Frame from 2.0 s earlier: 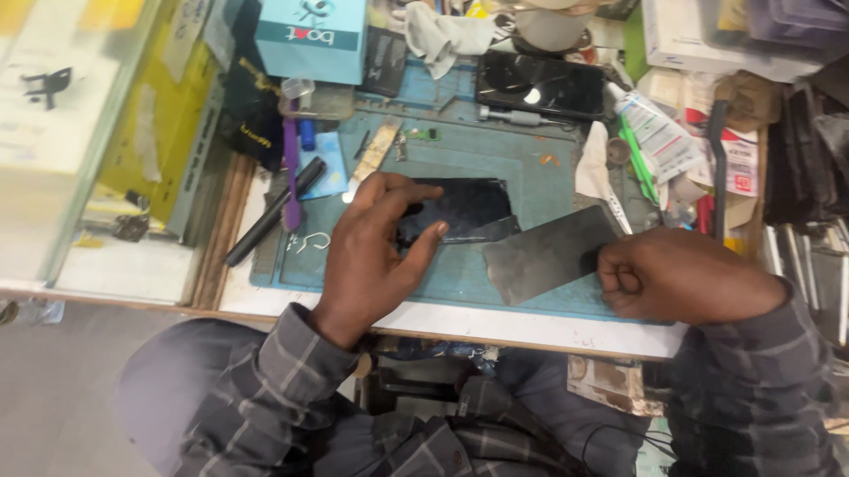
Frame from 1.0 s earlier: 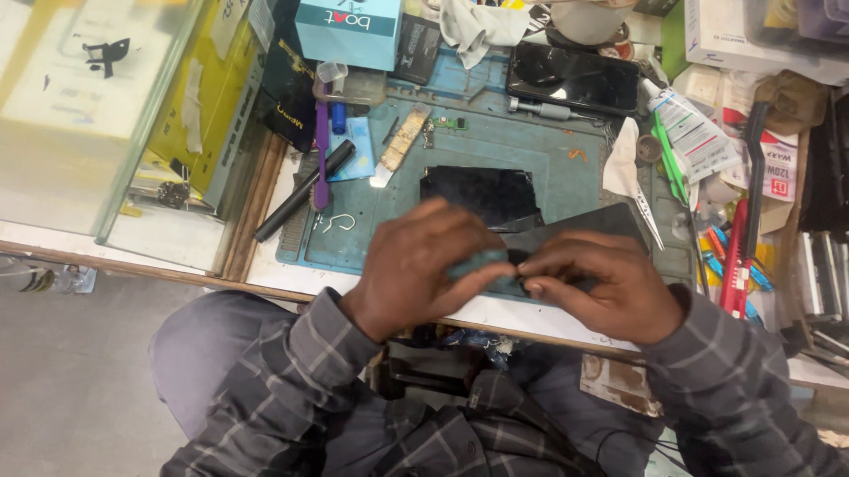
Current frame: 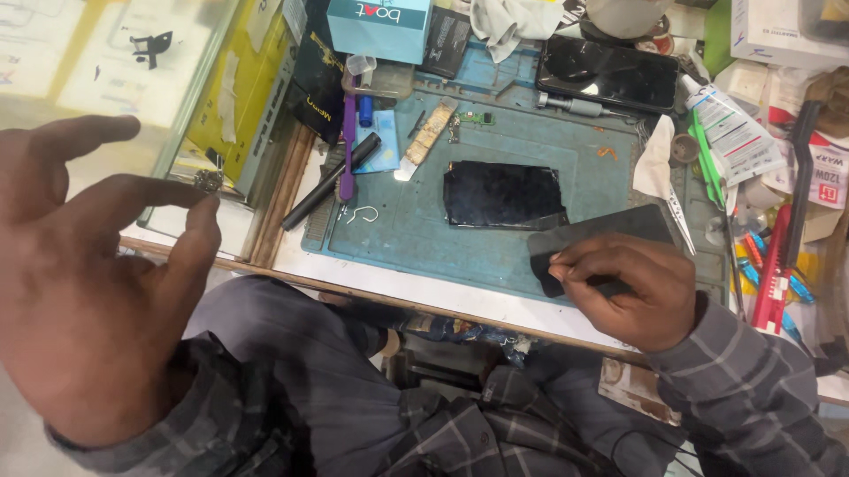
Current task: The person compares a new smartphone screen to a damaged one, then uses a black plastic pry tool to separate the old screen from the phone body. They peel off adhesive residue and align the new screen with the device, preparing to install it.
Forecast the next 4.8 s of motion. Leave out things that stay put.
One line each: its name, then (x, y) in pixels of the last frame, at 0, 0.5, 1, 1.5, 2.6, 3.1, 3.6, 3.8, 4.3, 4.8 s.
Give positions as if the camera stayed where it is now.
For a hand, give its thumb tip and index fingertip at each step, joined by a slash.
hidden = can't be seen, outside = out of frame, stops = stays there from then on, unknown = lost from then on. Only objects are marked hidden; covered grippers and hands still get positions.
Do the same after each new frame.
damaged black phone screen with copper backing: (503, 195) (503, 195) (503, 195) (512, 201) (497, 199) (517, 195) (532, 195) stops
thin black plastic pry sheet: (600, 238) (600, 238) (608, 259) (606, 257) (657, 192) (674, 168) (719, 162) stops
left hand: (211, 205)/(188, 189) (216, 200)/(186, 186) (486, 254)/(483, 169) (489, 242)/(496, 154) (497, 241)/(486, 155) (501, 189)/(491, 186) (524, 204)/(525, 160) stops
right hand: (562, 274)/(578, 270) (570, 276)/(585, 274) (602, 259)/(614, 222) (602, 299)/(592, 224) (648, 196)/(670, 172) (687, 189)/(675, 158) (634, 210)/(629, 196) stops

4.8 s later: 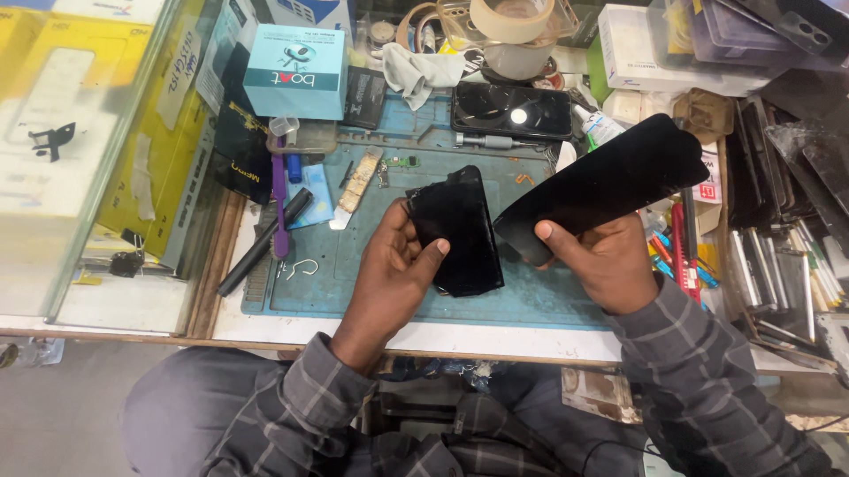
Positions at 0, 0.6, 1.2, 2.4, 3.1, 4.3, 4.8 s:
damaged black phone screen with copper backing: (455, 233) (458, 238) (458, 237) (458, 243) (470, 241) stops
thin black plastic pry sheet: (601, 184) (602, 180) (605, 180) (599, 179) (616, 181) stops
left hand: (448, 243)/(444, 202) (458, 245)/(448, 210) (456, 244)/(449, 204) (470, 242)/(450, 194) (493, 238)/(465, 181) (489, 240)/(459, 168) (494, 246)/(466, 176)
right hand: (542, 229)/(537, 218) (544, 236)/(533, 233) (548, 228)/(535, 227) (536, 240)/(531, 228) (526, 237)/(524, 229) stops

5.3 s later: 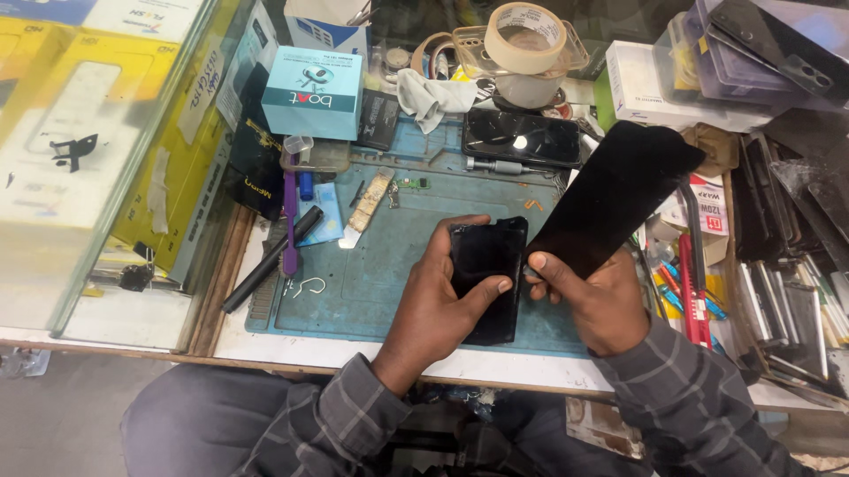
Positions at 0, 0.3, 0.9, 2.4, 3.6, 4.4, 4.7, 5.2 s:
thin black plastic pry sheet: (613, 199) (611, 192) (600, 210) (621, 211) (652, 210) (647, 201) (652, 203) (663, 205)
left hand: (509, 282)/(489, 220) (511, 282)/(491, 223) (498, 246)/(488, 247) (499, 231)/(505, 230) (520, 244)/(518, 249) (514, 241)/(513, 245) (517, 243)/(516, 249) (520, 245)/(518, 249)
right hand: (537, 258)/(536, 263) (542, 255)/(538, 259) (530, 274)/(529, 258) (533, 262)/(532, 259) (550, 248)/(549, 244) (543, 251)/(544, 251) (548, 246)/(552, 246) (553, 244)/(552, 243)

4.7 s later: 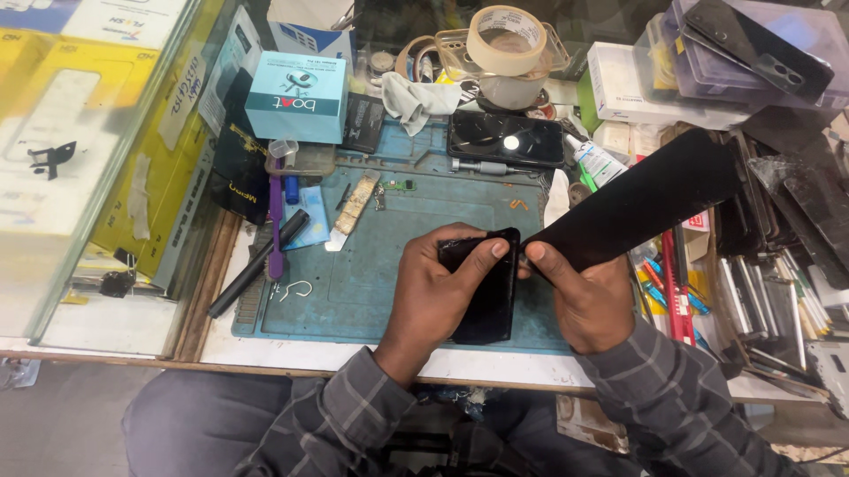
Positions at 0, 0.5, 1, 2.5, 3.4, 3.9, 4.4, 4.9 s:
thin black plastic pry sheet: (633, 203) (643, 205) (642, 189) (631, 181) (624, 203) (613, 210) (611, 214) (602, 216)
left hand: (502, 245)/(501, 251) (505, 247)/(504, 251) (513, 251)/(509, 254) (508, 254)/(507, 259) (497, 248)/(496, 253) (491, 247)/(492, 254) (488, 247)/(491, 253) (481, 242)/(485, 248)
right hand: (533, 248)/(537, 247) (538, 245)/(537, 244) (535, 243)/(537, 246) (542, 246)/(536, 249) (528, 258)/(527, 257) (523, 267)/(522, 260) (519, 271)/(520, 266) (514, 276)/(516, 269)

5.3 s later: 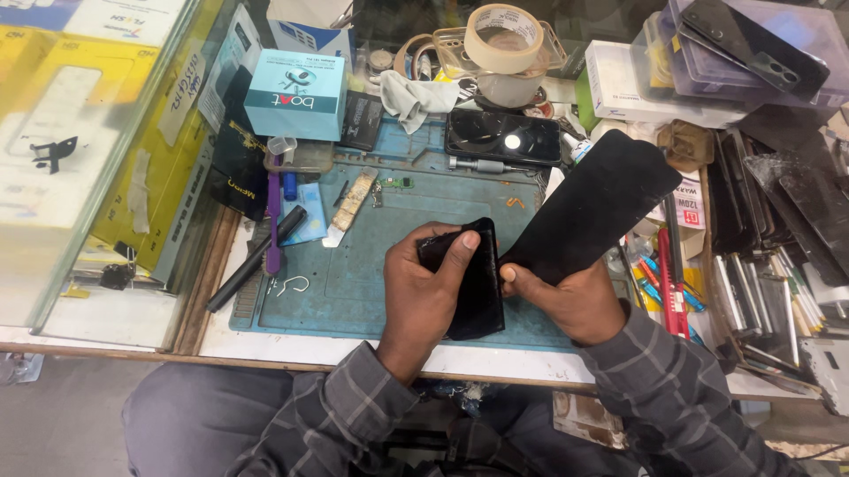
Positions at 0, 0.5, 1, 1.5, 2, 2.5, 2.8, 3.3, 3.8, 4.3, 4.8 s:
damaged black phone screen with copper backing: (470, 280) (469, 279) (467, 278) (464, 256) (461, 257) (461, 257) (461, 257) (436, 243) (412, 259) (349, 253) (376, 261)
thin black plastic pry sheet: (590, 211) (586, 209) (580, 210) (593, 199) (596, 205) (596, 210) (594, 211) (564, 219) (572, 212) (541, 205) (520, 200)
left hand: (474, 237)/(478, 241) (472, 234)/(476, 238) (470, 234)/(473, 238) (470, 235)/(464, 217) (476, 238)/(470, 225) (477, 238)/(470, 224) (476, 237)/(468, 224) (441, 221)/(436, 207) (389, 211)/(402, 199) (301, 214)/(364, 183) (316, 208)/(399, 183)
right hand: (508, 272)/(511, 265) (508, 278)/(510, 271) (507, 281)/(511, 272) (512, 260)/(509, 258) (506, 262)/(512, 264) (504, 267)/(514, 269) (506, 270)/(515, 269) (499, 276)/(507, 271) (507, 265)/(514, 265) (509, 275)/(521, 251) (514, 269)/(520, 243)

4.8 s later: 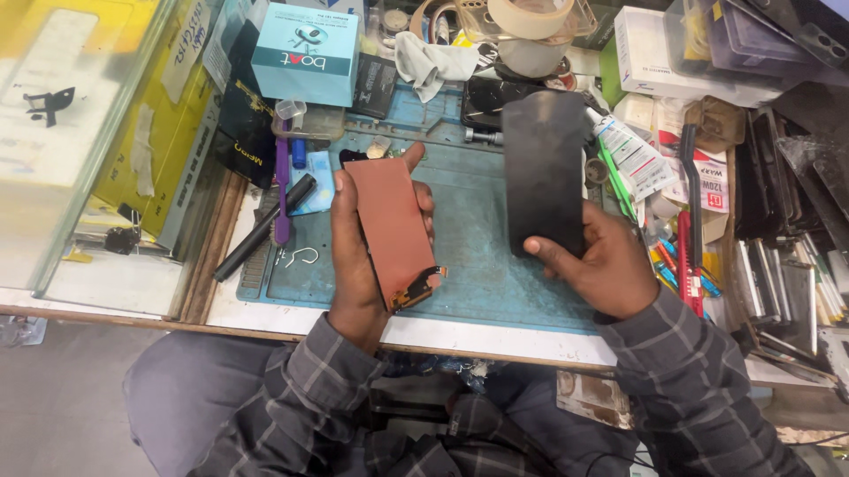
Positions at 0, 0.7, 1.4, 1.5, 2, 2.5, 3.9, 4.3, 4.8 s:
damaged black phone screen with copper backing: (391, 232) (373, 200) (379, 214) (382, 213) (420, 227) (422, 237) (426, 245) (414, 239) (442, 226)
thin black plastic pry sheet: (545, 175) (493, 218) stops
left hand: (331, 172)/(419, 150) (320, 167)/(355, 124) (335, 171)/(371, 138) (344, 173)/(376, 140) (379, 188)/(413, 159) (375, 196)/(428, 166) (377, 201)/(440, 172) (344, 199)/(425, 161) (376, 191)/(421, 154)
right hand: (533, 247)/(540, 221) (479, 291)/(470, 277) (493, 272)/(498, 265) (511, 249)/(517, 242) (488, 270)/(489, 226) (475, 290)/(474, 259) (466, 317)/(461, 295) (470, 311)/(478, 244) (475, 300)/(466, 245)

